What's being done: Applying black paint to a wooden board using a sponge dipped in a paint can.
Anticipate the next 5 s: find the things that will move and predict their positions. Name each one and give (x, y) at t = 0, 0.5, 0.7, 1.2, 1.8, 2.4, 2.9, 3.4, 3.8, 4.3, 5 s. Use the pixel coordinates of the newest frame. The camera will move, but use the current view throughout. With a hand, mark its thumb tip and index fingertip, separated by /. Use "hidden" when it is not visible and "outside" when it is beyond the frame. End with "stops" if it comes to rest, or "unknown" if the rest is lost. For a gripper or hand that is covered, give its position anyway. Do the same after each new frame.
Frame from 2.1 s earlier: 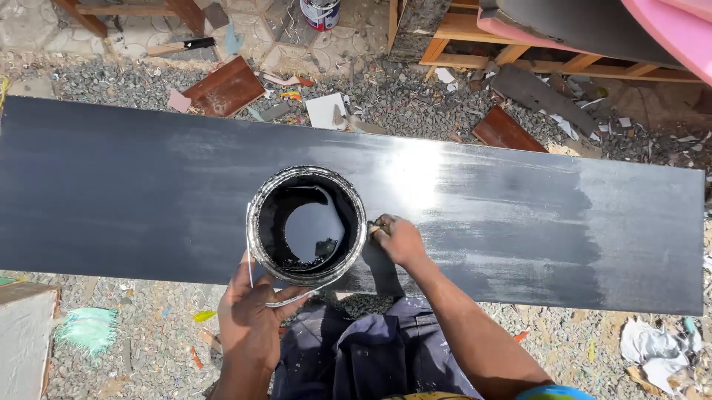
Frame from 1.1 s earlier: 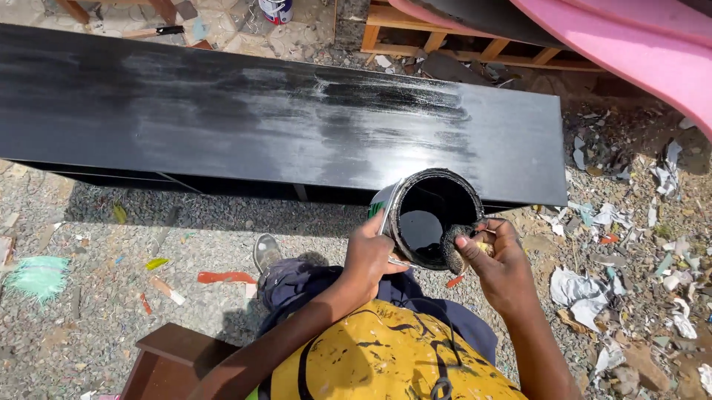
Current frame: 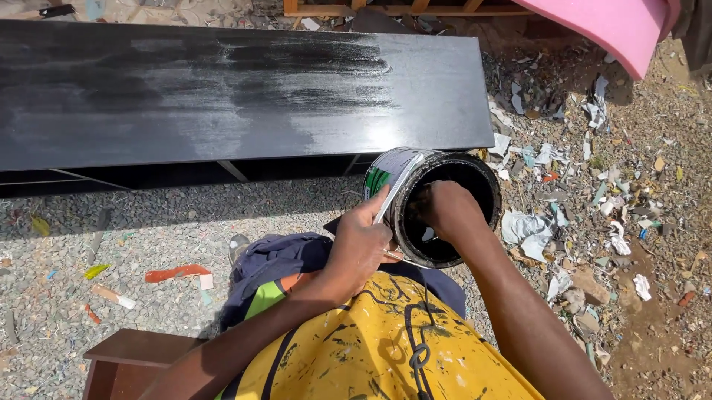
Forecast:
open can of black paint with green and white label: (434, 206) (428, 207) (427, 207) (429, 208) (424, 214) (397, 213) (348, 203) (351, 172) (414, 140) (408, 129) (382, 89)
paint-soaked round sponge: (421, 207) (438, 224) (424, 225) (435, 232) (429, 233) (406, 234) (382, 227) (406, 190) (471, 152) (467, 133) (426, 151)
left hand: (389, 238)/(387, 187) (386, 235)/(382, 188) (387, 235)/(384, 187) (393, 239)/(390, 189) (390, 247)/(387, 195) (360, 238)/(358, 194) (307, 226)/(312, 184) (320, 198)/(316, 164) (397, 163)/(377, 141) (390, 156)/(364, 140) (363, 118)/(344, 91)
right hand: (427, 214)/(429, 214) (455, 213)/(435, 202) (442, 219)/(426, 210) (439, 222)/(430, 227) (426, 216)/(426, 223) (407, 218)/(408, 224) (380, 212)/(370, 213) (410, 182)/(411, 188) (474, 144)/(480, 149) (477, 135)/(470, 129) (430, 155)/(433, 155)

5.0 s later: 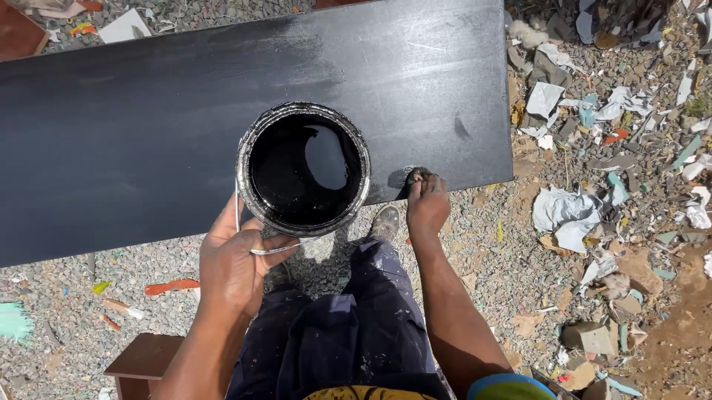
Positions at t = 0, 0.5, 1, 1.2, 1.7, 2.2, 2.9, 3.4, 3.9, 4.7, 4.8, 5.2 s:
open can of black paint with green and white label: (304, 170) (317, 153) (316, 127) (318, 110) (311, 91) (314, 89) (312, 82) (301, 79) (307, 139) (350, 257) (353, 258) (332, 287)
paint-soaked round sponge: (415, 178) (445, 179) (477, 180) (335, 198) (527, 169) (392, 180) (378, 168) (354, 171) (372, 246) (386, 253) (388, 254) (396, 258)
left hand: (264, 246)/(242, 185) (272, 230)/(256, 162) (270, 206)/(259, 148) (266, 188)/(257, 128) (258, 176)/(250, 114) (263, 173)/(254, 108) (259, 167)/(249, 103) (254, 168)/(237, 96) (253, 219)/(234, 149) (299, 310)/(290, 235) (300, 313)/(293, 239) (289, 346)/(281, 262)
right hand: (419, 185)/(424, 183) (346, 224)/(361, 210) (479, 183)/(482, 177) (335, 201)/(336, 203) (530, 171)/(536, 164) (389, 191)/(395, 186) (376, 180)/(382, 173) (354, 167)/(363, 159) (377, 248)/(373, 241) (380, 215)/(386, 210) (383, 218)/(389, 219) (410, 269)/(402, 240)

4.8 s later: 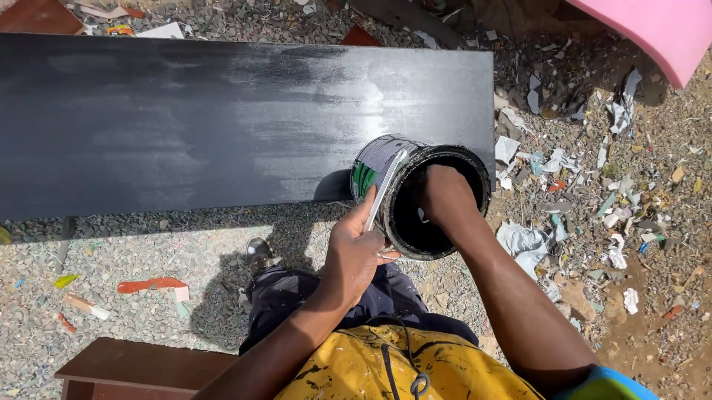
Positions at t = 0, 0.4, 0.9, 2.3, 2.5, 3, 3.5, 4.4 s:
open can of black paint with green and white label: (421, 197) (415, 207) (418, 213) (362, 125) (365, 94) (370, 78) (362, 73) (381, 45)
paint-soaked round sponge: (426, 215) (434, 217) (426, 237) (456, 168) (423, 153) (403, 148) (495, 158) (416, 148)
left hand: (377, 237)/(370, 186) (378, 249)/(370, 194) (380, 254)/(375, 195) (322, 158)/(311, 119) (327, 128)/(318, 91) (328, 109)/(322, 71) (331, 107)/(319, 81) (346, 91)/(338, 53)
right hand: (424, 188)/(426, 190) (446, 223)/(439, 203) (427, 224)/(413, 218) (466, 169)/(464, 167) (426, 147)/(426, 152) (402, 152)/(412, 150) (498, 161)/(501, 156) (416, 151)/(420, 151)

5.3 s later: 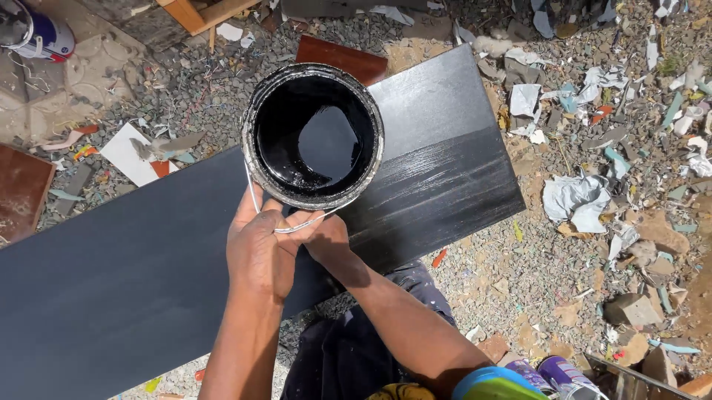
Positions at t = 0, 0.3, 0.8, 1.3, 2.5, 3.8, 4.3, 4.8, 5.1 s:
open can of black paint with green and white label: (314, 137) (312, 183) (359, 277) (377, 315) (378, 316) (384, 312) (379, 314) (390, 301) (403, 282)
paint-soaked round sponge: (393, 232) (380, 260) (366, 263) hidden (396, 302) (415, 331) (414, 315) (419, 298) (437, 289)
left hand: (289, 227)/(261, 167) (283, 260)/(256, 206) (327, 342)/(306, 278) (346, 381)/(323, 306) (356, 382)/(331, 310) (361, 379)/(334, 302) (359, 380)/(336, 306) (367, 363)/(345, 291) (384, 345)/(357, 278)
right hand: (325, 210)/(334, 210) (377, 257)/(384, 262) (371, 272)/(372, 252) (392, 268)/(402, 270) (395, 296)/(390, 300) (411, 322)/(403, 316) (408, 297)/(413, 304) (415, 285)/(422, 295) (436, 281)/(418, 273)

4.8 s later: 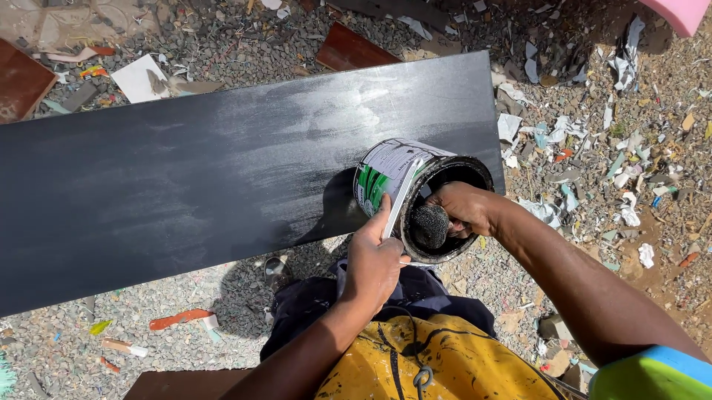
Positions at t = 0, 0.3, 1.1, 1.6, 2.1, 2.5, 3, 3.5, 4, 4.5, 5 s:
open can of black paint with green and white label: (424, 200) (435, 188) (485, 168) (495, 174) (431, 144) (360, 97) (355, 90) (349, 78) (350, 43) (351, 29) (354, 20)
paint-soaked round sponge: (429, 224) (449, 214) (491, 190) (484, 197) (516, 126) (429, 131) (411, 125) (501, 123) (411, 141) (325, 149) (364, 132)
left hand: (399, 244)/(385, 194) (414, 232)/(395, 186) (469, 214)/(438, 173) (474, 219)/(445, 179) (411, 195)/(374, 157) (342, 154)/(316, 110) (328, 126)/(306, 99) (324, 126)/(311, 90) (328, 96)/(314, 59) (328, 75)/(306, 48) (328, 66)/(315, 30)
right hand: (428, 214)/(432, 222) (450, 207)/(435, 202) (491, 180)/(482, 185) (482, 180)/(482, 193) (525, 127)/(522, 125) (431, 128)/(430, 128) (411, 130)/(418, 128) (504, 125)/(518, 118) (410, 150)/(416, 147) (323, 151)/(324, 147) (367, 131)/(368, 140)

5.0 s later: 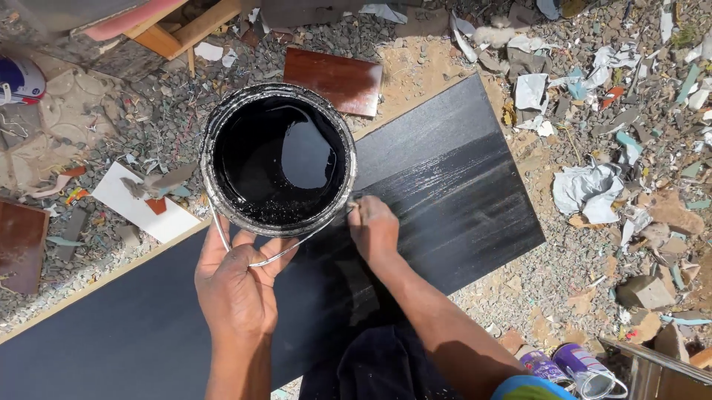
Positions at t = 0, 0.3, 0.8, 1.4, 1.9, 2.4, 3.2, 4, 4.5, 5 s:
open can of black paint with green and white label: (278, 160) (268, 160) (263, 141) (258, 132) (242, 134) (234, 134) (310, 335) outside outside outside
paint-soaked round sponge: (354, 207) (459, 141) (322, 220) (376, 168) (418, 127) (412, 118) (442, 269) outside outside outside
left hand: (261, 254)/(234, 193) (255, 257)/(232, 199) (250, 232)/(216, 177) (252, 236)/(217, 175) (236, 237)/(201, 174) (235, 235)/(202, 177) outside/(272, 381) outside outside outside
right hand: (356, 207)/(361, 214) (467, 150)/(467, 143) (321, 225)/(321, 227) (305, 233)/(308, 225) (424, 126)/(425, 129) (414, 127)/(418, 117) (441, 254)/(448, 271) outside outside outside

